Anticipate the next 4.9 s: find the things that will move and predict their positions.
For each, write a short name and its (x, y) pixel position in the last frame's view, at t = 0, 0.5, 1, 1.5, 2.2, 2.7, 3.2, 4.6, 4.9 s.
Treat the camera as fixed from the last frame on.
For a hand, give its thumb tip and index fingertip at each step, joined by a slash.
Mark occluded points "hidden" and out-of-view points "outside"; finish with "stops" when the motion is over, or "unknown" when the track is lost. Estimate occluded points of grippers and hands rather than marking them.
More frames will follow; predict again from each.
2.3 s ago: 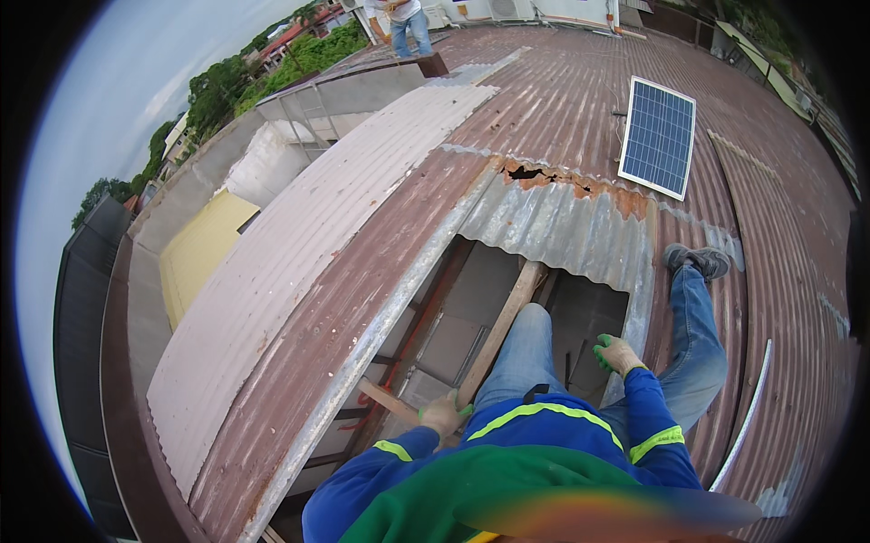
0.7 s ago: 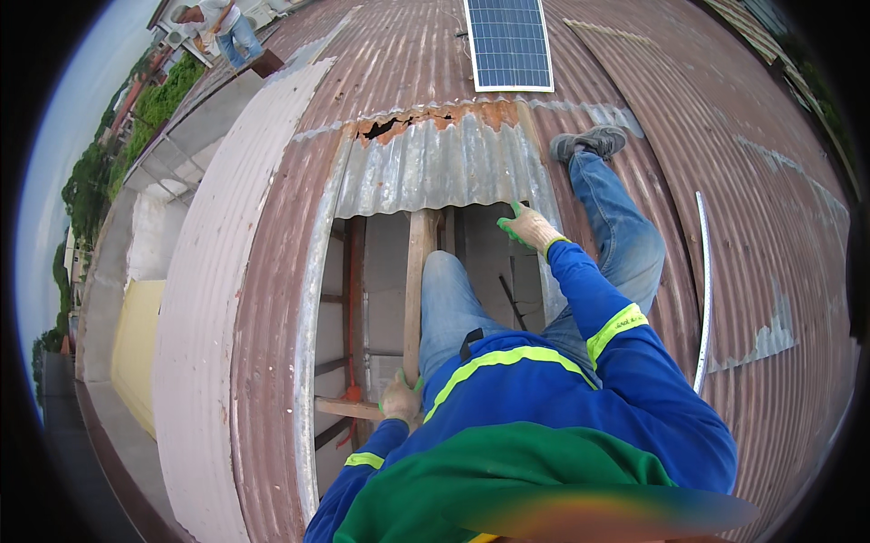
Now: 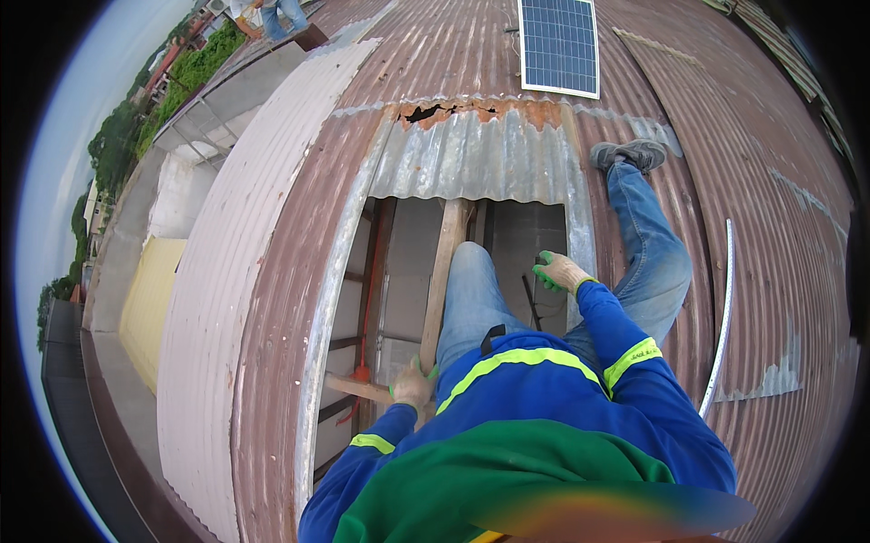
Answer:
right hand: (537, 272)/(541, 261) (537, 286)/(542, 278) stops

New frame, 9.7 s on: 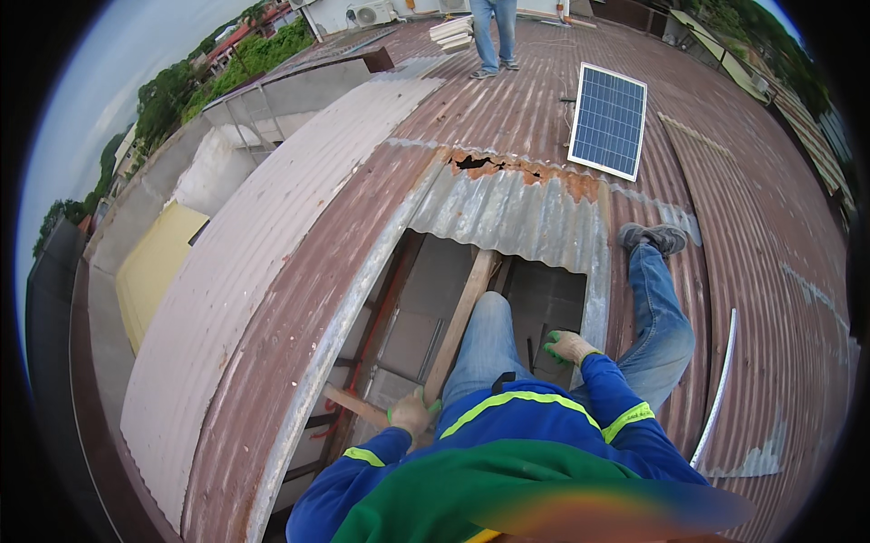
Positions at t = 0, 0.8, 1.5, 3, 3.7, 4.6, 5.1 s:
stack of white ceiling boards: (453, 33) (453, 33) (453, 33) (453, 33) (501, 144) (498, 174) (511, 168)
white ceiling board with broken edge: hidden hidden hidden (471, 133) (500, 138) (501, 165) (524, 162)
yellow rope: hidden hidden hidden (465, 102) (465, 102) (491, 131) (521, 139)
left hand: (440, 403)/(420, 393) (440, 403)/(420, 392) (440, 403)/(420, 392) (457, 308)/(442, 291) (485, 165)/(469, 152) (475, 135)/(472, 135) (461, 142)/(460, 146)
right hand: (547, 348)/(550, 346) (547, 349)/(551, 338) (548, 348)/(552, 344) (547, 351)/(550, 345) (589, 314)/(612, 306) (588, 320)/(613, 311) (587, 322)/(612, 311)

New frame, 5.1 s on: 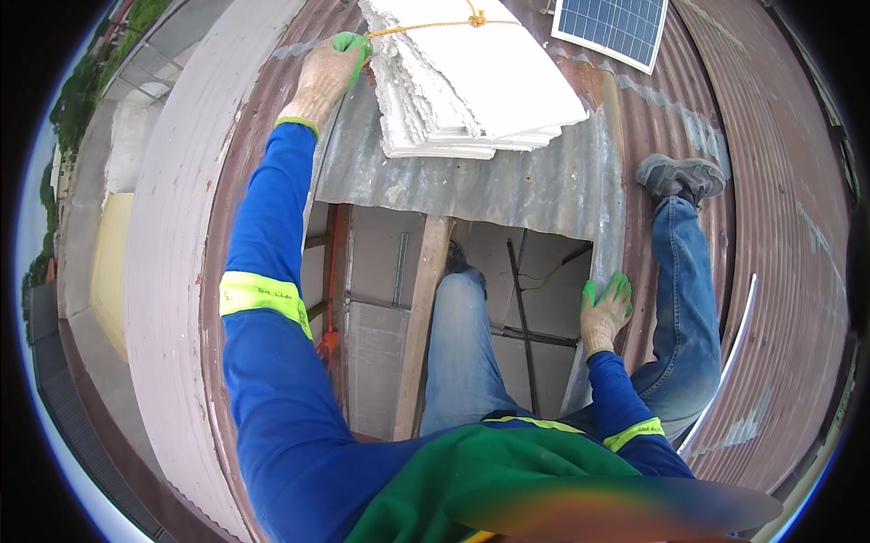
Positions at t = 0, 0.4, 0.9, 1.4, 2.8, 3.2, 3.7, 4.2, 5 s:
stack of white ceiling boards: (462, 81) (463, 78) (477, 68) (458, 77) (443, 79) stops
white ceiling board with broken edge: (487, 65) (504, 55) (524, 53) (513, 63) (555, 148) (543, 131) (520, 116) (503, 164) (546, 190)
yellow rope: (476, 19) (526, 21) (659, 218) stops
left hand: (362, 46)/(363, 51) (353, 94)/(340, 83) (543, 123)/(542, 77) (509, 61)/(466, 33) (520, 208)/(518, 193) (512, 187)/(499, 173) (456, 142)/(447, 129) (419, 198)/(417, 178) (476, 244)/(470, 229)
right hand: (588, 291)/(620, 275) (585, 284)/(619, 271) (584, 281)/(616, 271) (558, 101)/(573, 108) (527, 244)/(512, 194) (559, 336)/(544, 294) (572, 353)/(564, 327) stops

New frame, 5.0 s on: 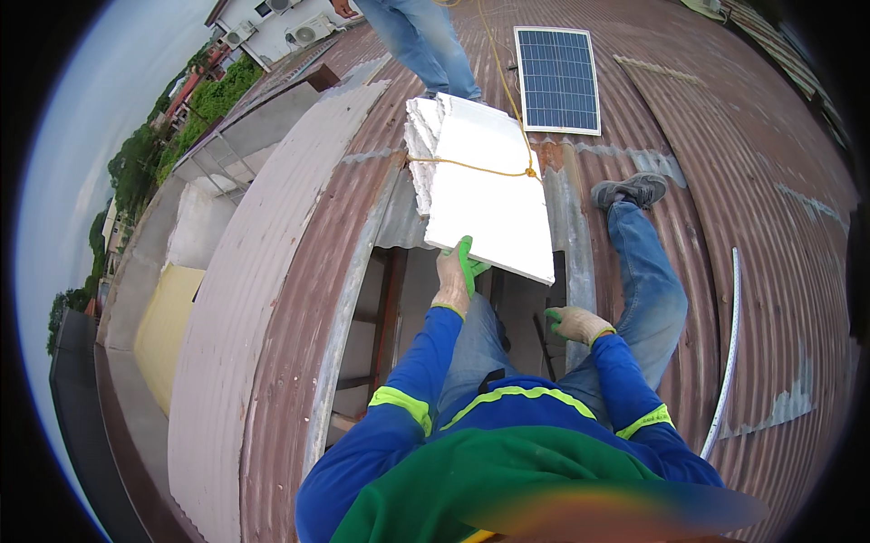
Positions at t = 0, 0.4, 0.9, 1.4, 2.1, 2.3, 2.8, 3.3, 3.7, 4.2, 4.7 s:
white ceiling board with broken edge: (489, 187) (463, 215) (497, 197) (487, 197) (503, 201) (503, 203) (492, 213) (476, 248) (474, 241) (520, 285) (443, 358)
left hand: (468, 237)/(467, 236) (419, 255)/(421, 250) (500, 246)/(502, 242) (461, 246)/(470, 240) (410, 171)/(420, 181) (439, 148)/(447, 164) (460, 194)/(453, 197) (431, 233)/(432, 233) (423, 234)/(427, 235) (446, 283)/(451, 277) (382, 394)/(400, 368)
right hand: (557, 328)/(550, 312) (555, 330)/(549, 316) (572, 259)/(563, 261) (550, 263)/(550, 263) (559, 277)/(555, 279) (559, 282)/(557, 283) (542, 291)/(539, 294) (545, 329)/(537, 332) (537, 321)/(534, 327) (657, 294)/(639, 303) (552, 255)/(533, 253)

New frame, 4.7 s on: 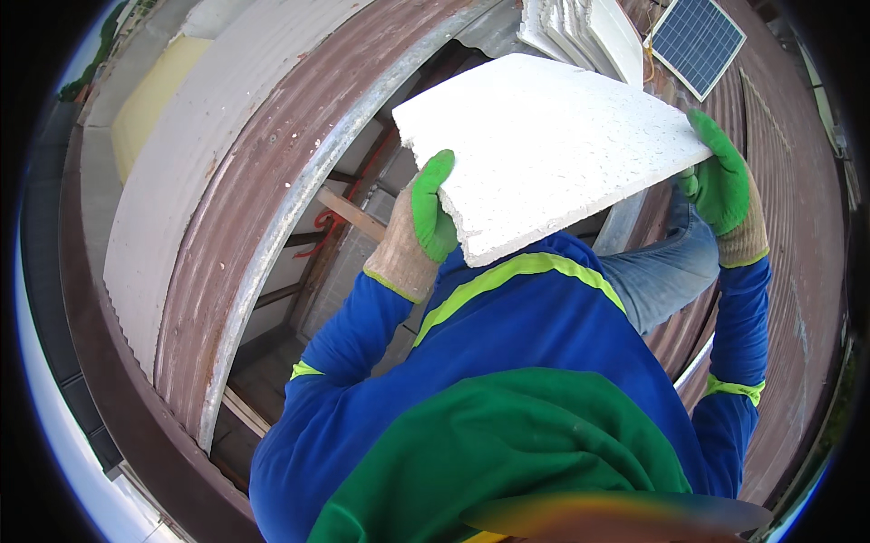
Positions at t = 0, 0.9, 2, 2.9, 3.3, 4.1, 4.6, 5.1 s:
white ceiling board with broken edge: (544, 149) (426, 145) (443, 167) (429, 126) (432, 129) (435, 137) stops
white ceiling board with broken edge: (618, 38) (618, 38) (618, 38) (618, 38) (618, 38) (618, 38) (612, 39) (587, 41)
left hand: (447, 154)/(467, 143) (399, 141)/(397, 145) (433, 180)/(433, 166) (418, 134)/(421, 138) (402, 135)/(406, 138) (451, 159)/(444, 153) (567, 78)/(567, 62) (588, 46)/(581, 54)
right hand: (701, 131)/(678, 119) (510, 130)/(507, 135) (468, 126)/(460, 147) (459, 115)/(464, 122) (552, 117)/(550, 123) (579, 146)/(583, 140) (615, 79)/(622, 60) (580, 88)/(591, 59)

